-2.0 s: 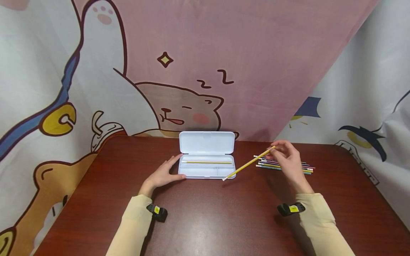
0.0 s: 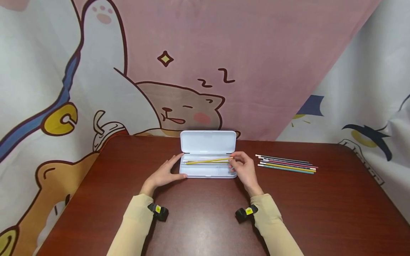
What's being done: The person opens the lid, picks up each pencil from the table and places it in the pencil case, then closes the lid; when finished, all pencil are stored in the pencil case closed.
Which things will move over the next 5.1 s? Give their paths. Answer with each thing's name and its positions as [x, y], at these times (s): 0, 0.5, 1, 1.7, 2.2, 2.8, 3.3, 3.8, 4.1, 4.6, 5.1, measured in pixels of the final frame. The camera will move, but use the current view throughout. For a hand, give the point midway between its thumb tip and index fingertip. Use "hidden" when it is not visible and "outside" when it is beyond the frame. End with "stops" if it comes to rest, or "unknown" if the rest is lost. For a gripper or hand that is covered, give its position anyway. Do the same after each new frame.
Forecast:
teal pencil: [286, 169] [286, 169] [286, 169] [286, 169] [286, 169] [285, 169] [288, 172] [286, 173] [284, 171] [275, 169] [260, 167]
right hand: [234, 158] [238, 160] [251, 160] [282, 163] [294, 166] [303, 169] [304, 173] [303, 175] [301, 173] [293, 172] [278, 169]

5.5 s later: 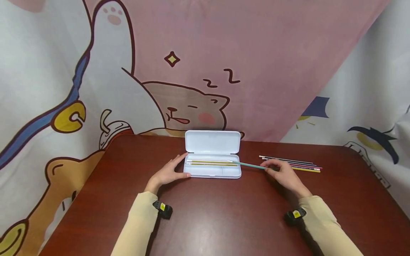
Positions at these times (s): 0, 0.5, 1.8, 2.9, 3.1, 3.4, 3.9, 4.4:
teal pencil: [249, 165] [235, 165] [214, 160] stops
right hand: [268, 168] [255, 167] [227, 161] [232, 161] [239, 162] [250, 165] [269, 166] [284, 167]

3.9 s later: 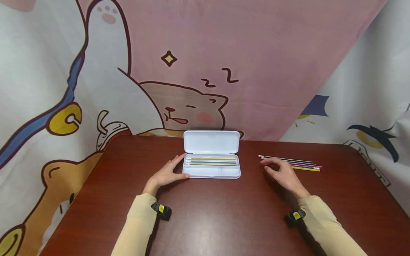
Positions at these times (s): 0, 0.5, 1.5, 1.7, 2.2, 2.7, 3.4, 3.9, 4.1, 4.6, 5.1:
yellow pencil: [293, 168] [293, 168] [296, 171] [295, 172] [292, 172] [287, 171] [275, 171] [263, 171] [260, 170] [249, 168] [239, 166]
right hand: [268, 166] [283, 167] [310, 172] [309, 173] [307, 175] [303, 175] [290, 174] [279, 173] [275, 173] [265, 172] [256, 170]

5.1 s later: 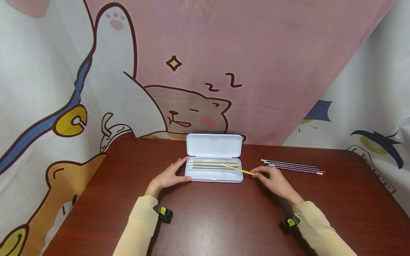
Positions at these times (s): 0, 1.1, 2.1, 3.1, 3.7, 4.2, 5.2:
yellow pencil: [241, 170] [217, 164] stops
right hand: [258, 174] [232, 166] [224, 165] [262, 167] [294, 170] [302, 171] [287, 171]

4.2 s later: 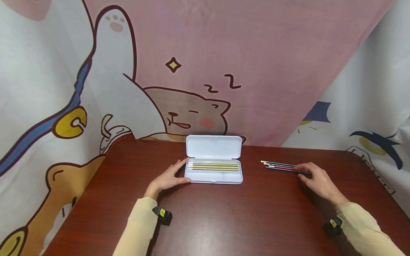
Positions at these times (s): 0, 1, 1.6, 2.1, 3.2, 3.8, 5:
dark blue pencil: [294, 171] [291, 172] [284, 173] [280, 175] [280, 161] [277, 151] [253, 157]
right hand: [302, 173] [287, 172] [271, 173] [262, 174] [284, 145] [303, 141] [278, 152]

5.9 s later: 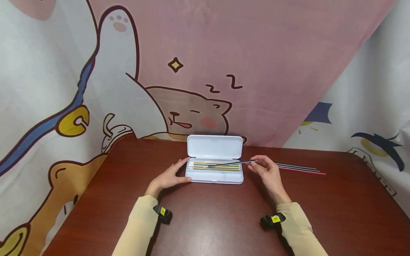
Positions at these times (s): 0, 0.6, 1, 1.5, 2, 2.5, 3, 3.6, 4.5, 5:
dark blue pencil: [231, 164] [220, 165] [215, 166] stops
red pencil: [299, 171] [299, 171] [299, 171] [299, 171] [299, 171] [299, 171] [299, 171] [299, 171] [296, 175] [288, 177]
right hand: [256, 161] [245, 165] [240, 168] [240, 169] [248, 169] [267, 170] [288, 168] [305, 169] [310, 173] [304, 176]

